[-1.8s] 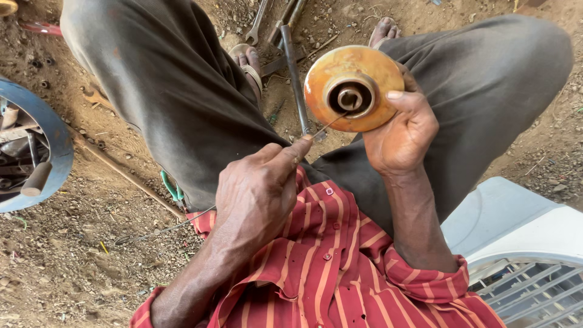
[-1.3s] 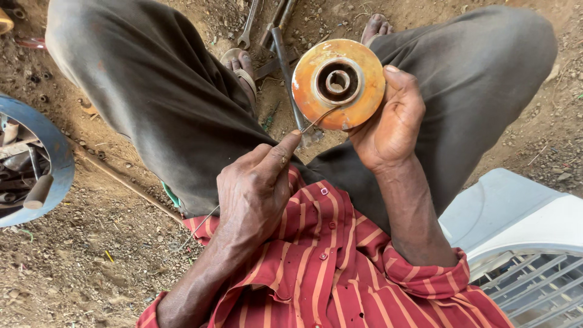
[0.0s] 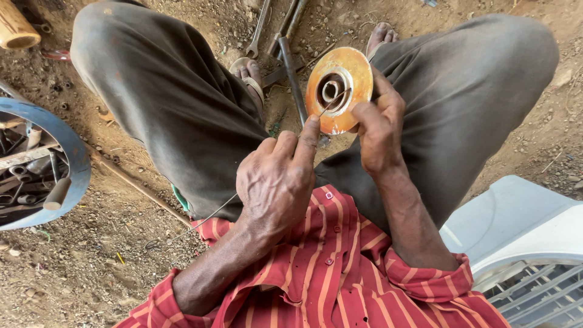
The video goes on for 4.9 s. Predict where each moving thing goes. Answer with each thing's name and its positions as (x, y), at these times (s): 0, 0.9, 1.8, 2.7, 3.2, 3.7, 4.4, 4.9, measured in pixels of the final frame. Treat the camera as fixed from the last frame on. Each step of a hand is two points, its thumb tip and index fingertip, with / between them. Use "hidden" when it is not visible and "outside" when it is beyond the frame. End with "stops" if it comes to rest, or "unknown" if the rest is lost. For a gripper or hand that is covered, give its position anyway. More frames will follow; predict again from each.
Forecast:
rusty orange pump impeller: (338, 91) (348, 91) (368, 102) (351, 116) (348, 104) (350, 101) (358, 102) (370, 96)
long thin metal wire: (266, 169) (249, 157) (276, 222) (261, 162) (255, 164) (254, 163) (260, 168) (238, 164)
left hand: (299, 162)/(312, 117) (273, 139)/(280, 119) (307, 218)/(315, 182) (291, 142)/(302, 126) (290, 143)/(296, 127) (286, 143)/(294, 126) (287, 145)/(294, 127) (266, 145)/(272, 127)
right hand: (356, 99)/(347, 65) (386, 83)/(367, 48) (393, 93)/(367, 77) (353, 106)/(353, 87) (354, 97)/(352, 68) (354, 94)/(350, 71) (359, 93)/(354, 73) (394, 76)/(377, 68)

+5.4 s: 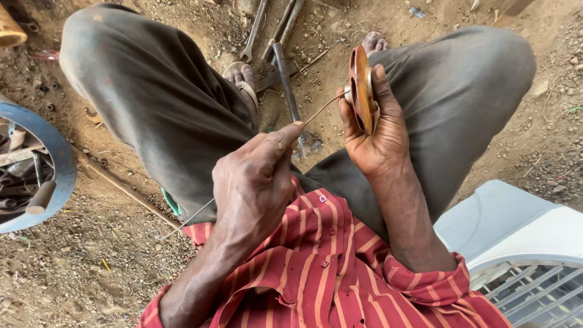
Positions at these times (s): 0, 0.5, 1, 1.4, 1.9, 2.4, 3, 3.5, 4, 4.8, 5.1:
rusty orange pump impeller: (362, 89) (347, 106) (350, 103) (368, 101) (362, 104) (355, 107) (369, 100) (365, 94) (352, 96) (357, 110) (358, 108)
long thin metal wire: (258, 164) (261, 153) (262, 157) (266, 174) (269, 168) (268, 159) (230, 171) (259, 172) (252, 172) (266, 166) (268, 164)
left hand: (289, 147)/(295, 128) (292, 145)/(307, 115) (290, 145)/(305, 120) (292, 146)/(303, 121) (298, 146)/(309, 124) (297, 143)/(308, 121) (268, 146)/(277, 130) (286, 153)/(294, 135) (289, 152)/(302, 117) (297, 144)/(309, 125) (297, 144)/(309, 125)
right hand: (384, 76)/(362, 73) (359, 94)/(353, 78) (369, 86)/(360, 76) (375, 82)/(365, 72) (371, 81)/(364, 73) (367, 82)/(362, 74) (386, 78)/(374, 72) (381, 79)/(362, 74) (372, 82)/(362, 75) (364, 89)/(358, 75) (365, 87)/(361, 75)

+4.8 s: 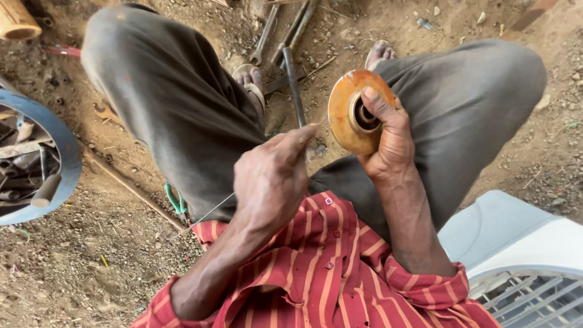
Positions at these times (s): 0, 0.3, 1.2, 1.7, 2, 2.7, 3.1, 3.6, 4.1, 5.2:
rusty orange pump impeller: (361, 112) (361, 110) (371, 104) (370, 100) (368, 100) (353, 114) (360, 107) (361, 97) (352, 105) (370, 94)
long thin metal wire: (271, 164) (273, 162) (219, 165) (265, 178) (256, 173) (257, 164) (258, 174) (258, 184) (273, 163) (270, 184)
left hand: (302, 143)/(314, 125) (302, 144)/(314, 125) (259, 143)/(264, 127) (296, 171)/(312, 142) (293, 165)/(305, 135) (292, 159)/(302, 126) (283, 165)/(301, 129) (297, 172)/(312, 139) (309, 148)/(314, 114) (308, 167)/(319, 148)
right hand: (368, 91)/(363, 78) (370, 90)/(366, 78) (389, 79)/(372, 74) (384, 76)/(369, 79) (383, 79)/(367, 81) (363, 90)/(353, 77) (377, 91)/(374, 60) (375, 82)/(362, 81) (364, 89)/(357, 81) (386, 78)/(381, 71)

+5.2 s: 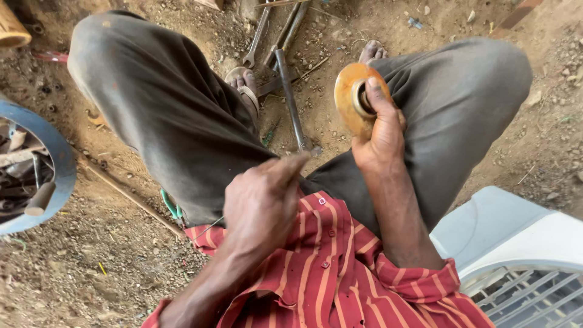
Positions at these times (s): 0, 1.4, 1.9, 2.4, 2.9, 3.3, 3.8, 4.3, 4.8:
rusty orange pump impeller: (361, 99) (350, 96) (357, 95) (354, 99) (370, 86) (348, 94) (359, 32) outside outside
long thin metal wire: (264, 187) (264, 170) (274, 169) (272, 172) (252, 189) (263, 175) (195, 91) outside outside
left hand: (301, 169)/(312, 151) (300, 159)/(309, 123) (310, 148)/(313, 116) (303, 142)/(310, 122) (292, 168)/(304, 147) (291, 155)/(305, 147) (257, 69)/(260, 47) outside outside
right hand: (375, 83)/(371, 77) (365, 89)/(353, 84) (366, 89)/(362, 83) (359, 93)/(358, 82) (381, 81)/(378, 72) (363, 91)/(356, 83) (383, 24)/(365, 13) outside outside

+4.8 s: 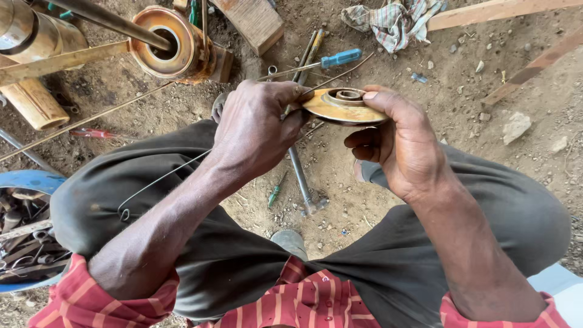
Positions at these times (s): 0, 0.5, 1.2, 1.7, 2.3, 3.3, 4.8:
rusty orange pump impeller: (346, 107) (344, 118) (326, 131) (323, 130) (322, 135) (306, 120) (334, 132)
long thin metal wire: (251, 129) (253, 141) (247, 142) (241, 147) (242, 152) (246, 165) (258, 119)
left hand: (308, 106)/(314, 97) (300, 127)/(308, 98) (292, 122)/(298, 104) (289, 121)/(293, 107) (284, 123)/(285, 122) (314, 159)/(310, 151) (273, 96)/(284, 96)
right hand: (378, 96)/(360, 88) (343, 134)/(352, 87) (313, 188)/(360, 92) (320, 186)/(332, 99) (333, 184)/(325, 97) (330, 91)/(279, 116) (391, 77)/(301, 94)

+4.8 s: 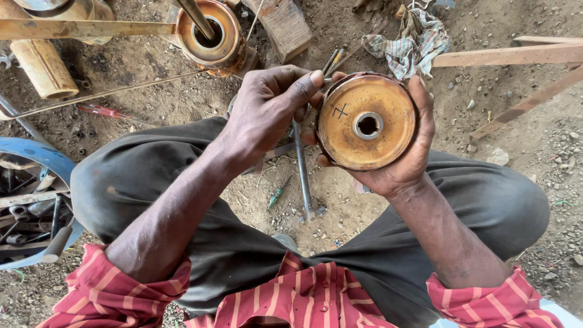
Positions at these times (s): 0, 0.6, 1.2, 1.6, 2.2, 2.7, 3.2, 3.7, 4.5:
rusty orange pump impeller: (366, 122) (372, 131) (372, 132) (370, 135) (364, 136) (363, 135) (363, 136) (365, 137) (365, 141)
long thin metal wire: (296, 102) (307, 107) (304, 109) (304, 109) (301, 108) (302, 105) (300, 107) (301, 109) (303, 113)
left hand: (317, 81)/(322, 85) (327, 107)/(337, 107) (326, 114)/(337, 108) (325, 115)/(335, 108) (326, 113)/(333, 113) (327, 110)/(329, 114) (326, 111)/(328, 114) (330, 115)/(333, 115) (332, 121)/(335, 119)
right hand: (427, 78)/(343, 83) (435, 91)/(353, 99) (438, 91)/(360, 104) (439, 101)/(364, 106) (428, 108)/(352, 107) (423, 106)/(345, 106) (421, 103)/(342, 107) (417, 114)/(347, 110) (414, 123)/(359, 116)

